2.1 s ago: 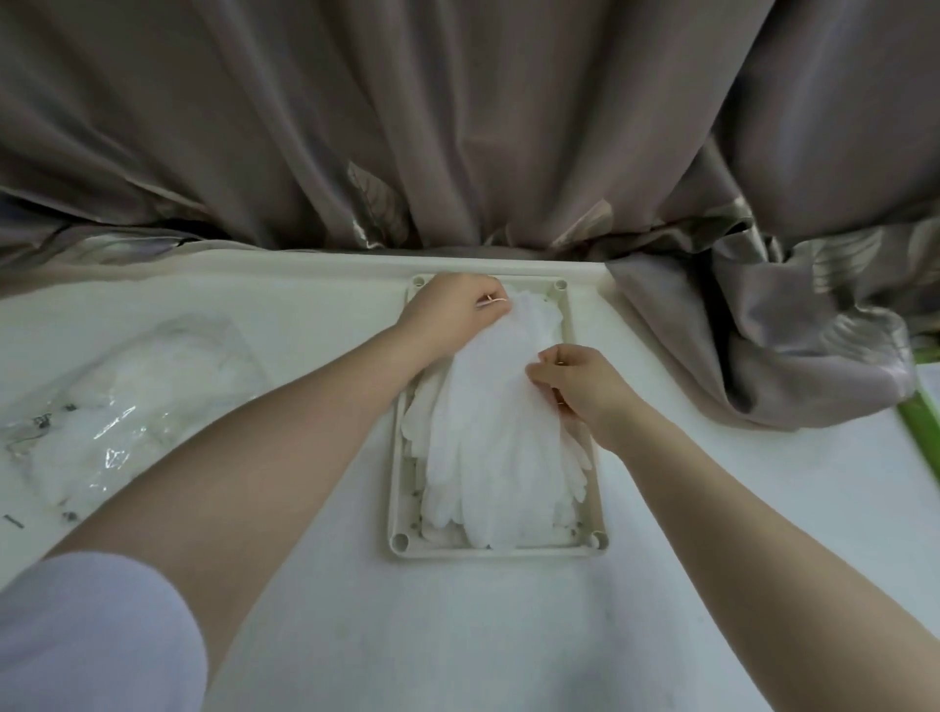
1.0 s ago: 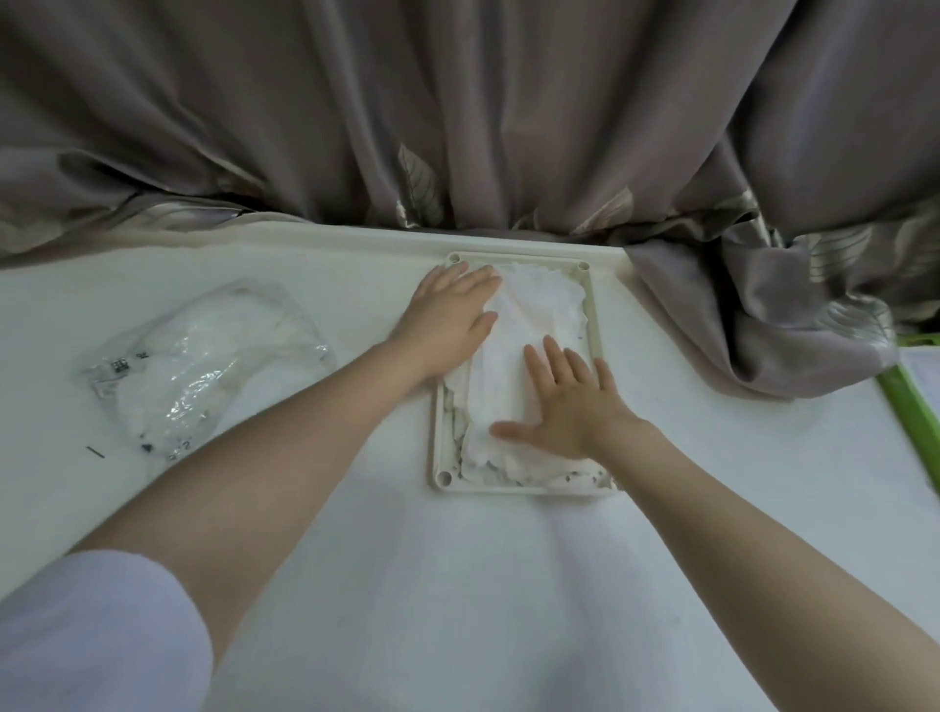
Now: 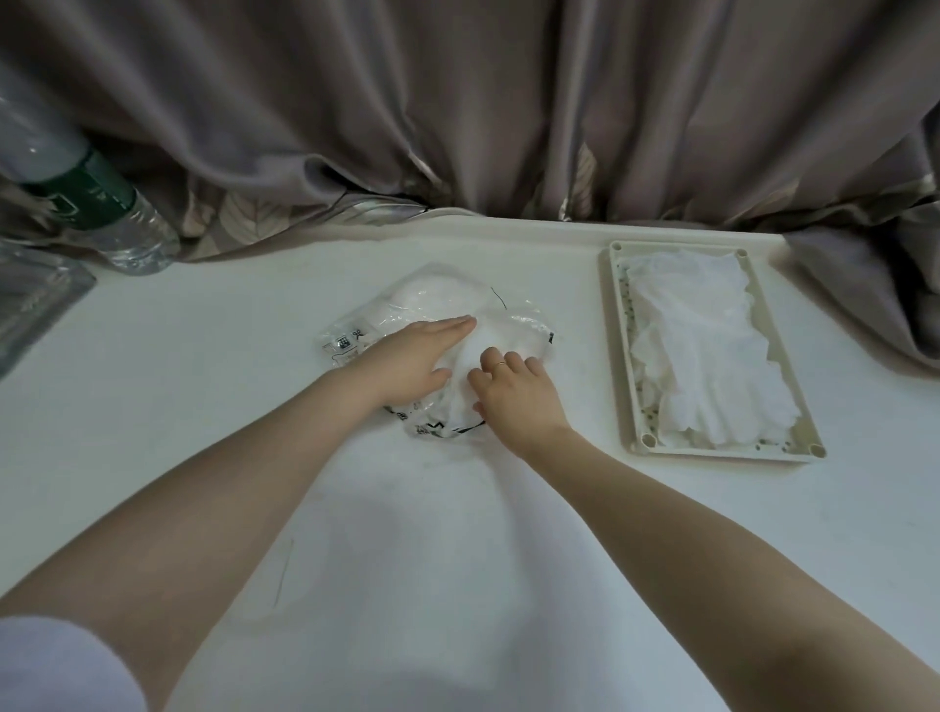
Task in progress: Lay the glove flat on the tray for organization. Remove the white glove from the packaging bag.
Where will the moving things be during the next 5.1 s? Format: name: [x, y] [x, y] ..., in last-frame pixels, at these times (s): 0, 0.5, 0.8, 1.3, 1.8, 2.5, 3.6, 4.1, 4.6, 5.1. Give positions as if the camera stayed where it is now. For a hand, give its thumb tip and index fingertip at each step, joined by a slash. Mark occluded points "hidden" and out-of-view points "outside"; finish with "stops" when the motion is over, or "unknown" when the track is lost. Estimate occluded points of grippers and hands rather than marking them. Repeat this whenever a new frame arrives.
clear plastic glove bag: [438, 341] [421, 339] [409, 335] [416, 338] [416, 338] [416, 338] [416, 338] [416, 338] [416, 338] [440, 342]
thin white glove: hidden [500, 361] [543, 341] [598, 349] [695, 336] [780, 367] [704, 355] [709, 344] stops
left hand: [445, 367]/[471, 312] [495, 410]/[482, 373] [527, 389]/[511, 350] [582, 331]/[570, 330] [672, 261]/[704, 287] [756, 327]/[744, 294] [676, 315]/[678, 275] [700, 362]/[682, 296] [599, 313]/[597, 299] [443, 344]/[461, 293]
right hand: [508, 445]/[500, 412] [524, 352]/[517, 369] [554, 331]/[528, 333] [615, 338]/[609, 328] [783, 358]/[737, 350] [796, 334]/[775, 342] [711, 320]/[712, 264] [702, 418]/[714, 325] [635, 328]/[641, 314] [484, 414]/[475, 383]

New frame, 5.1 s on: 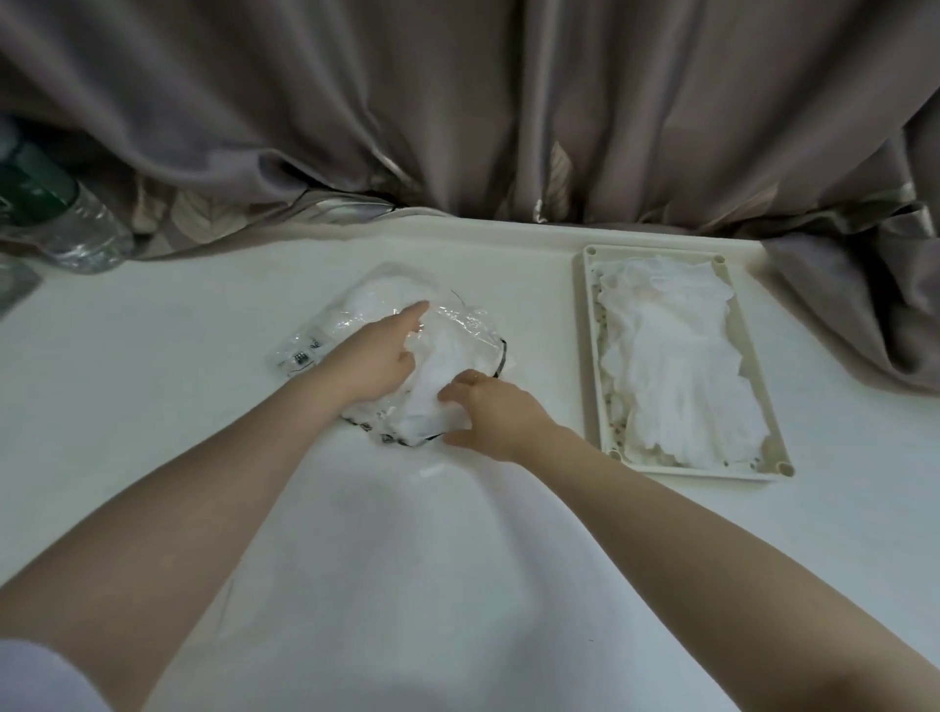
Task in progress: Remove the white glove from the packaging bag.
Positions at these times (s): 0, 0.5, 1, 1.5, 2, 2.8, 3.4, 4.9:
clear plastic glove bag: [404, 349] [390, 337] [381, 344] [373, 343] [387, 348] stops
thin white glove: hidden [444, 373] [471, 369] [486, 383] [548, 369] [623, 431] [860, 456] [839, 441]
left hand: [404, 354]/[424, 300] [420, 387]/[436, 369] [424, 335]/[437, 337] [466, 379]/[448, 384] [418, 413]/[404, 398] [659, 325]/[665, 360] [756, 319]/[761, 369] [803, 339]/[827, 354]
right hand: [445, 428]/[439, 394] [467, 371]/[462, 379] [504, 357]/[511, 362] [498, 362]/[501, 371] [566, 351]/[563, 349] [680, 333]/[646, 372] [833, 347]/[847, 358] [895, 362]/[783, 354]

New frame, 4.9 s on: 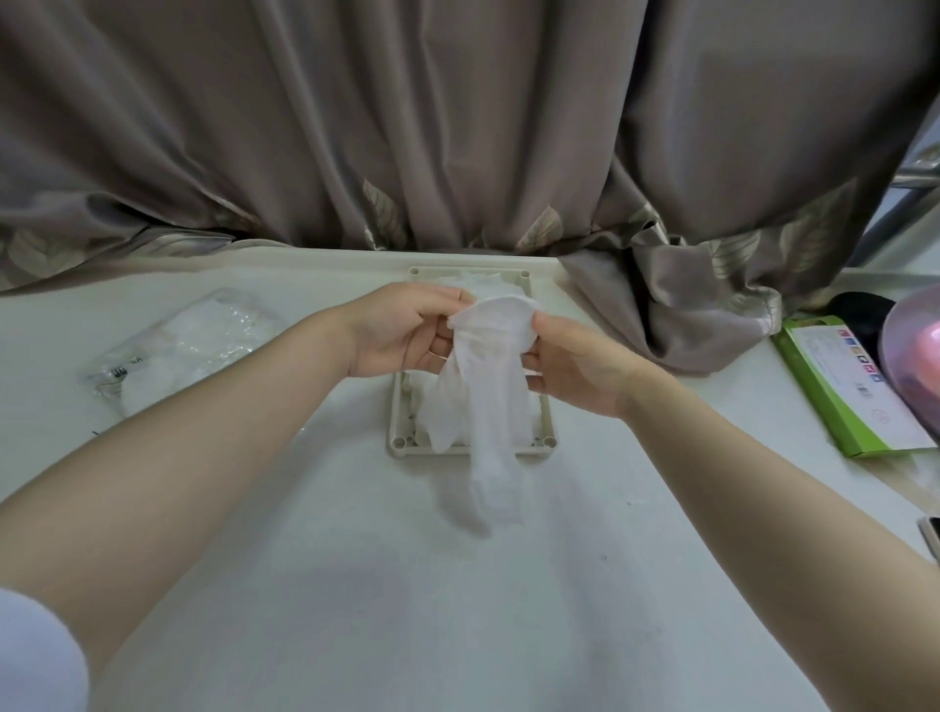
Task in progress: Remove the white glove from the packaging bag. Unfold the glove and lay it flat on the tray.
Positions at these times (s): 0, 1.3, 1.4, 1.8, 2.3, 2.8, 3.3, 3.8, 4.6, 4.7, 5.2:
clear plastic glove bag: [188, 352] [188, 352] [188, 352] [188, 352] [188, 352] [221, 366] [218, 361] [210, 358] [190, 360] stops
thin white glove: [488, 389] [475, 356] [467, 351] stops
thin white glove: hidden hidden hidden hidden hidden hidden [253, 398] [199, 387] [241, 373] [252, 382] [251, 377]
left hand: [472, 314]/[485, 323] [451, 316]/[463, 302] [450, 322]/[457, 298] [463, 395]/[433, 343] [365, 386]/[368, 355] [178, 383]/[203, 350] [243, 406]/[252, 402] [229, 389]/[235, 398] [177, 308]/[220, 329] [129, 276]/[239, 313] [293, 357]/[296, 351]
right hand: [512, 322]/[484, 331] [509, 281]/[510, 264] [484, 305]/[485, 290] [480, 430]/[497, 345] [422, 345]/[404, 336] [264, 424]/[269, 412] [268, 411]/[276, 420] [255, 349]/[231, 363] [351, 374]/[333, 374] [351, 379]/[338, 379] [420, 367]/[402, 371]

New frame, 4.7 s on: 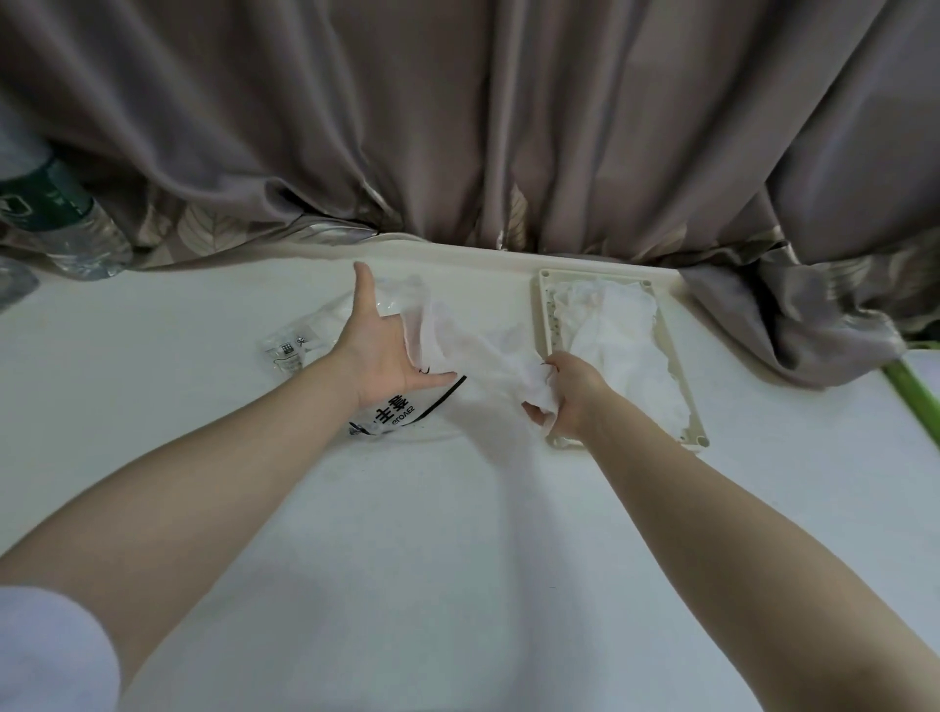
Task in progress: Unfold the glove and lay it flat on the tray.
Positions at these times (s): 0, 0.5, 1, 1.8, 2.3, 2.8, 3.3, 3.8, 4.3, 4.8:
clear plastic glove bag: [335, 338] [335, 338] [335, 338] [335, 338] [335, 338] [335, 338] [335, 338] [380, 355] [379, 344] [392, 360]
thin white glove: [482, 367] [584, 364] [733, 414] [680, 360] [644, 344] [623, 344] stops
left hand: [376, 263]/[460, 303] [561, 346]/[593, 341] [646, 350]/[728, 348] [633, 319]/[631, 319] [612, 327]/[598, 285] [609, 322]/[610, 300] [582, 325]/[585, 307] [367, 359]/[384, 337] [344, 337]/[371, 344] [385, 378]/[395, 356]
right hand: [539, 371]/[534, 370] [617, 364]/[602, 366] [682, 370]/[656, 374] [659, 314]/[649, 333] [632, 324]/[626, 318] [602, 367]/[610, 312] [596, 340]/[599, 324] [449, 390]/[430, 384] [399, 400]/[380, 360] [426, 400]/[430, 389]

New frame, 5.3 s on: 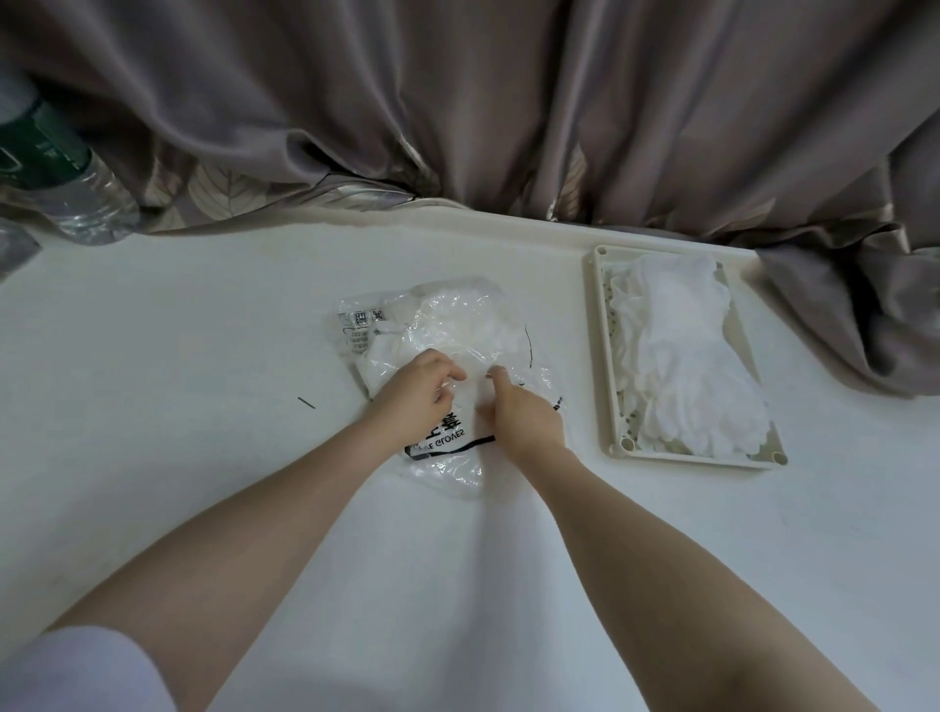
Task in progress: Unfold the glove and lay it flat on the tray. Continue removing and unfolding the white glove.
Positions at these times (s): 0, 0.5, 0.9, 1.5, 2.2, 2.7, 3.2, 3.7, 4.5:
clear plastic glove bag: [448, 360] [454, 364] [421, 359] [415, 345] stops
thin white glove: hidden [488, 397] [561, 397] [633, 399] [751, 444] [800, 463] [802, 408] [689, 359] [781, 313]
left hand: [444, 388]/[463, 377] [458, 392]/[484, 353] [440, 398]/[441, 358] [556, 412]/[564, 404] [748, 395]/[772, 407] [762, 388]/[768, 379] [785, 320]/[803, 327] [686, 331]/[716, 309] [729, 293]/[742, 293]
right hand: [500, 400]/[493, 379] [496, 390]/[498, 395] [588, 305]/[586, 322] [703, 340]/[675, 359] [771, 425]/[748, 371] [792, 411]/[837, 426] [774, 390]/[761, 391] [702, 329]/[683, 308] [799, 340]/[762, 300]

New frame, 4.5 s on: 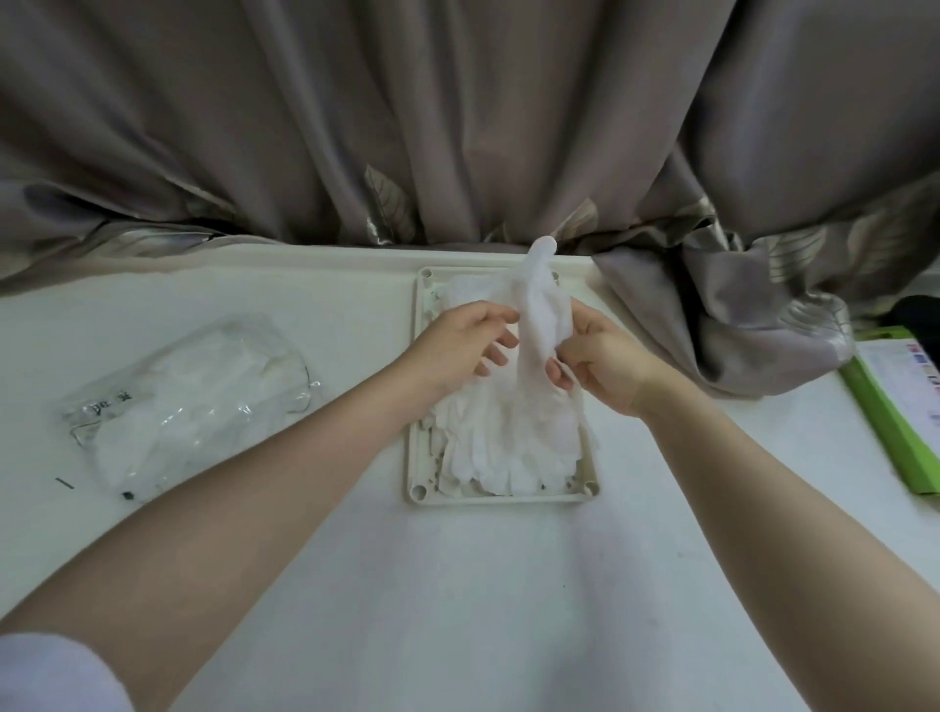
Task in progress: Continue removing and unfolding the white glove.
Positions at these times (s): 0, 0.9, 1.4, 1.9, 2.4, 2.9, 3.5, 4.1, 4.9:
clear plastic glove bag: [191, 404] [191, 404] [191, 404] [191, 404] [191, 404] [191, 404] [191, 404] [223, 418] [267, 416]
thin white glove: [540, 338] [508, 397] [502, 411] [504, 464] [501, 441] [509, 372] [500, 386] stops
left hand: [498, 318]/[519, 316] [484, 399]/[553, 377] [480, 406]/[511, 369] [496, 427]/[524, 421] [498, 398]/[523, 417] [487, 326]/[497, 285] [446, 343]/[451, 283] [226, 446]/[210, 401] [176, 365]/[181, 371]
right hand: [558, 368]/[519, 325] [497, 372]/[513, 329] [506, 347]/[513, 336] [473, 345]/[492, 389] [526, 356]/[511, 366] [519, 264]/[507, 243] [474, 454]/[497, 338] [207, 473]/[242, 477] [263, 409]/[271, 383]

